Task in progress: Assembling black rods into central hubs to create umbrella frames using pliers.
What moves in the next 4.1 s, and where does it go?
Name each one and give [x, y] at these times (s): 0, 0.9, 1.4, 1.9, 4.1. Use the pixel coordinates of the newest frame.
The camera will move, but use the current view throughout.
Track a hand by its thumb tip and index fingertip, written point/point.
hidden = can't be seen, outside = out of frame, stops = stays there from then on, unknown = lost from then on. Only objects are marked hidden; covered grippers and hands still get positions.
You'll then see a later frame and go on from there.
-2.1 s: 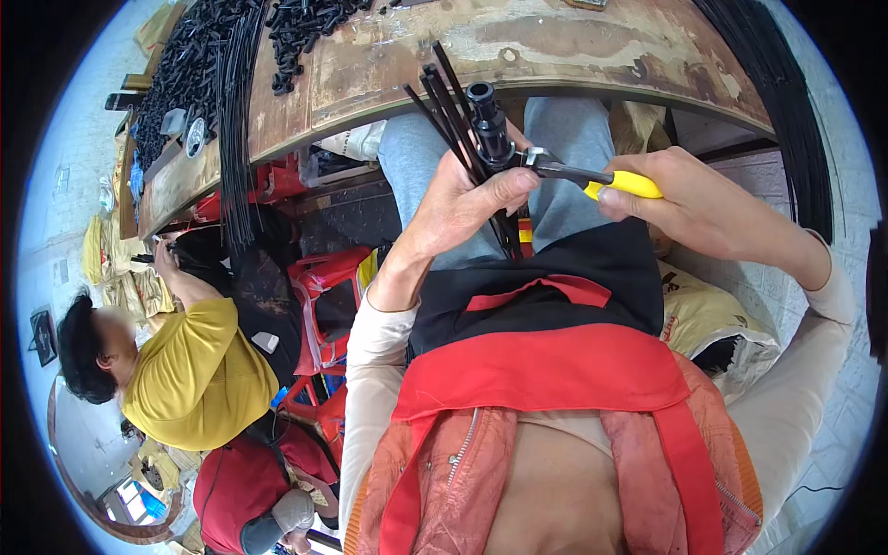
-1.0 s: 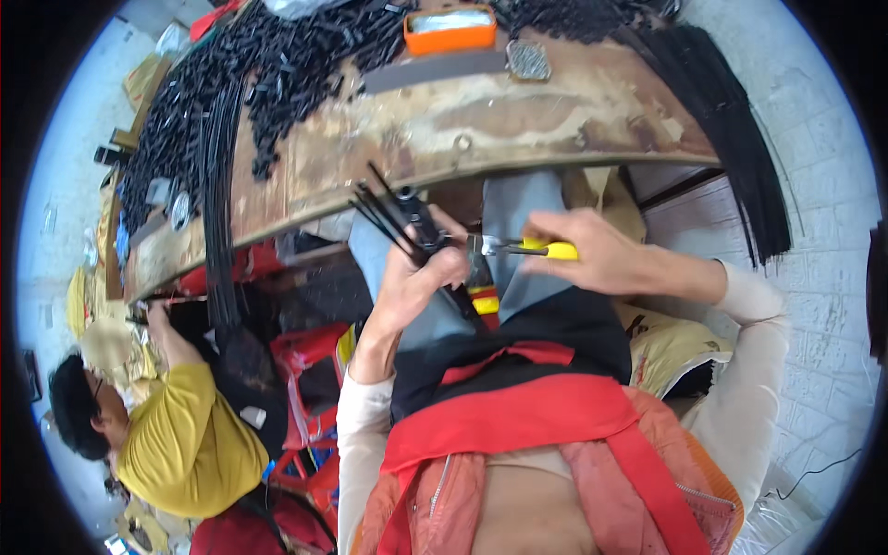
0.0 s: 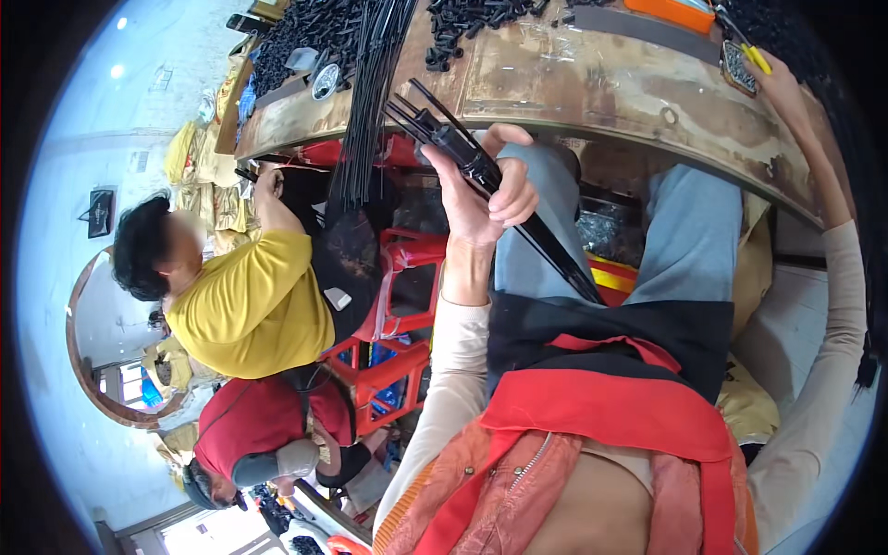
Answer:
yellow-handled pliers: [745, 46] [735, 232] [762, 248] [761, 220] [728, 268]
black umbrella frame of rods and runner: [497, 187] [625, 199] [649, 222] [645, 212] [655, 219]
left hand: [412, 148]/[524, 133] [618, 184]/[667, 185] [661, 221]/[689, 200] [659, 208]/[683, 189] [662, 214]/[688, 216]
right hand: [743, 57]/[746, 55] [677, 236]/[687, 222] [699, 246]/[695, 231] [702, 228]/[699, 215] [720, 285]/[725, 300]

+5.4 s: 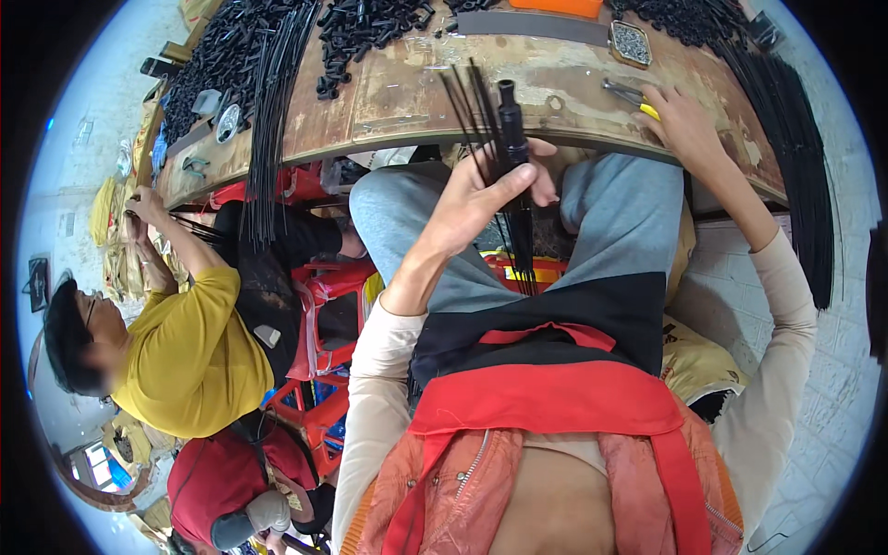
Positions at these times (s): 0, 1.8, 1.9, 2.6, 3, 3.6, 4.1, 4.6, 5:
yellow-handled pliers: [638, 101] [648, 117] stops
black umbrella frame of rods and runner: [511, 173] [466, 138] [434, 141] [643, 181] [613, 231] [585, 247] [582, 251] [584, 245] [580, 251]
left hand: [534, 165]/[547, 146] [446, 106]/[467, 89] [368, 104]/[410, 76] [429, 175]/[460, 173] [601, 216]/[611, 188] [585, 227]/[579, 199] [591, 226]/[585, 209] [577, 215]/[582, 206] [596, 237]/[593, 213]
right hand: [639, 111]/[645, 87] [653, 94]/[614, 79] [649, 123]/[612, 112] [751, 222]/[753, 183] [614, 246]/[624, 212] [592, 246]/[590, 217] [586, 243]/[605, 216] [593, 239]/[622, 210] [614, 236]/[630, 217]

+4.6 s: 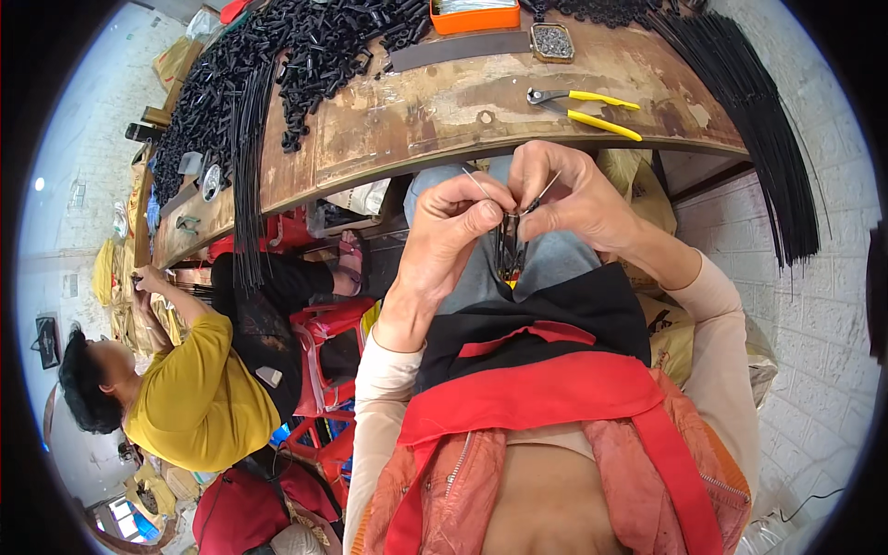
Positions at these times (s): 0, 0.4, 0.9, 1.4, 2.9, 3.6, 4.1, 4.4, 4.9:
black umbrella frame of rods and runner: [509, 243] [506, 249] [499, 226] [484, 167] [511, 197] [513, 223] [529, 222] [549, 223] [546, 205]
small black plastic hub cap: hidden hidden hidden [545, 22] [525, 108] [532, 147] [546, 153] [576, 153] [561, 124]
left hand: [494, 217]/[502, 208] [520, 233]/[512, 212] [502, 205]/[498, 194] [471, 140]/[468, 134] [534, 163]/[537, 122] [530, 172]/[533, 161] [548, 174]/[543, 164] [555, 179]/[560, 165] [563, 161]/[549, 151]
right hand: [517, 235]/[541, 202] [537, 229]/[547, 207] [528, 199]/[532, 184] [548, 17]/[555, 13] [542, 104]/[518, 96] [544, 133]/[534, 125] [553, 173]/[552, 140] [589, 176]/[588, 145] [567, 145]/[567, 114]

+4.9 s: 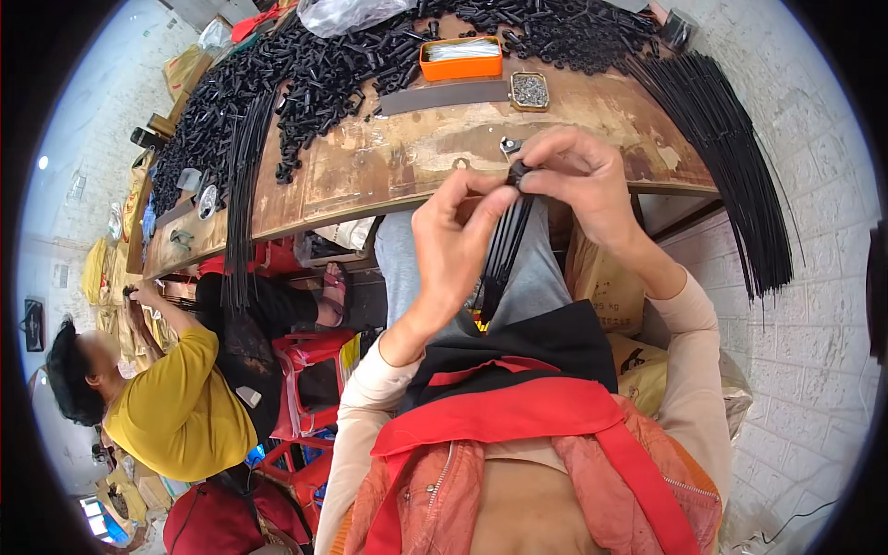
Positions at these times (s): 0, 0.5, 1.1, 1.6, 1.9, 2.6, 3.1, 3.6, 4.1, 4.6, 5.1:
yellow-handled pliers: [519, 147] [519, 147] [519, 147] [519, 147] [519, 147] [519, 180] [489, 247] [455, 253] [495, 333] [540, 321] [533, 275]
black umbrella frame of rods and runner: [504, 247] [432, 241] [420, 231] [424, 241] [420, 219] [420, 217] [432, 299] [422, 305] [427, 332] [470, 321] [453, 289]
small black plastic hub cap: [520, 172] [399, 161] [384, 149] [389, 169] [387, 157] [394, 164] [409, 240] [391, 252] [420, 303] [470, 288] [450, 249]
left hand: [522, 206]/[510, 198] [429, 190]/[386, 149] [391, 164]/[396, 134] [410, 176]/[401, 146] [404, 160]/[400, 139] [418, 161]/[419, 157] [431, 240]/[440, 202] [418, 262]/[431, 217] [453, 320]/[465, 273] [488, 309]/[506, 261] [472, 262]/[489, 222]
right hand: [524, 192]/[524, 164] [443, 237]/[441, 230] [420, 229]/[425, 223] [417, 232]/[427, 222] [486, 208]/[493, 193] [518, 190]/[513, 189] [502, 247]/[483, 200] [479, 236]/[448, 199] [507, 363]/[506, 320] [544, 346]/[539, 316] [539, 302]/[533, 263]

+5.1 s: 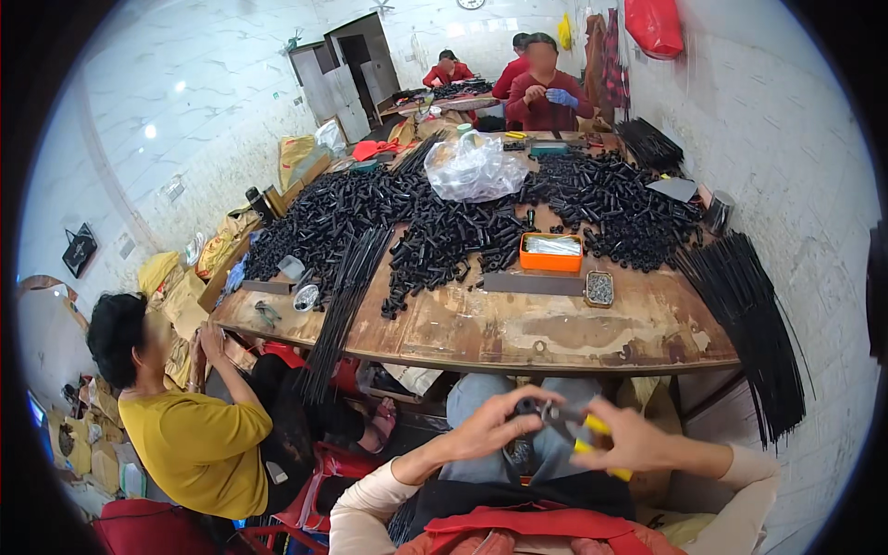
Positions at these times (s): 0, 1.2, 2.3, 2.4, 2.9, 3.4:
yellow-handled pliers: [586, 430] [548, 416] [597, 288] [599, 278] [557, 329] [582, 378]
black umbrella frame of rods and runner: [523, 437] [508, 432] [508, 407] [507, 423] [497, 443] [505, 435]
small black plastic hub cap: [527, 408] [497, 396] [511, 369] [513, 383] [499, 397] [505, 390]
left hand: [541, 419]/[559, 393] [514, 409]/[512, 403] [512, 373]/[529, 357] [513, 386]/[532, 379] [501, 399]/[520, 397] [499, 390]/[527, 364]
right hand: [584, 453]/[583, 426] [554, 431]/[575, 448] [604, 292]/[600, 287] [602, 286]/[603, 283] [538, 359]/[537, 357] [541, 398]/[543, 390]

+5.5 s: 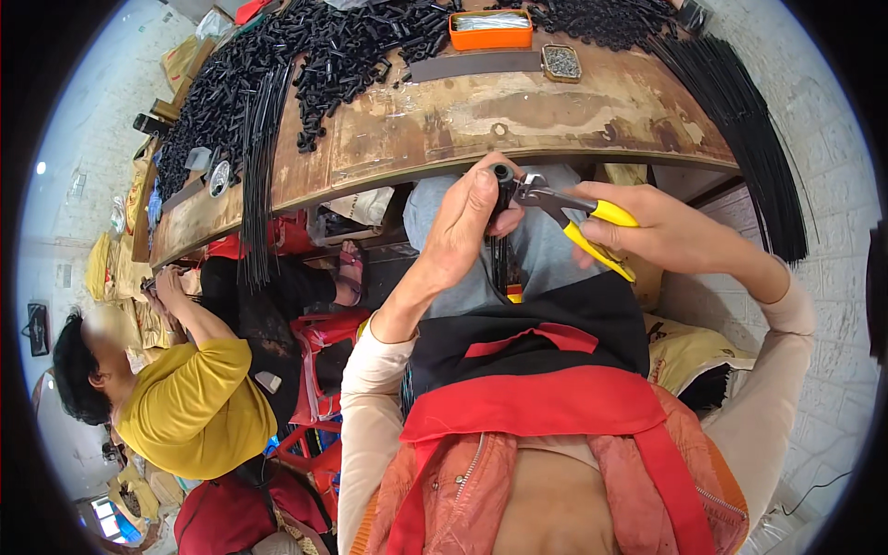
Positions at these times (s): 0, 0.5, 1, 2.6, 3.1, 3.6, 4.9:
yellow-handled pliers: [576, 216] [580, 221] [586, 198] [639, 109] stops
small bunch of thin black rods: hidden hidden hidden hidden [739, 140] [753, 117] [395, 95]
left hand: [483, 168]/[522, 191] [482, 187]/[518, 210] [483, 177]/[517, 191] [404, 229]/[406, 214] [423, 219]/[425, 202] [414, 226]/[418, 211] [407, 85]/[430, 101]
right hand: [583, 231]/[566, 215] [579, 237]/[597, 260] [586, 223]/[595, 231] [699, 115]/[702, 112] [722, 132]/[725, 133] [740, 90]/[750, 100] outside

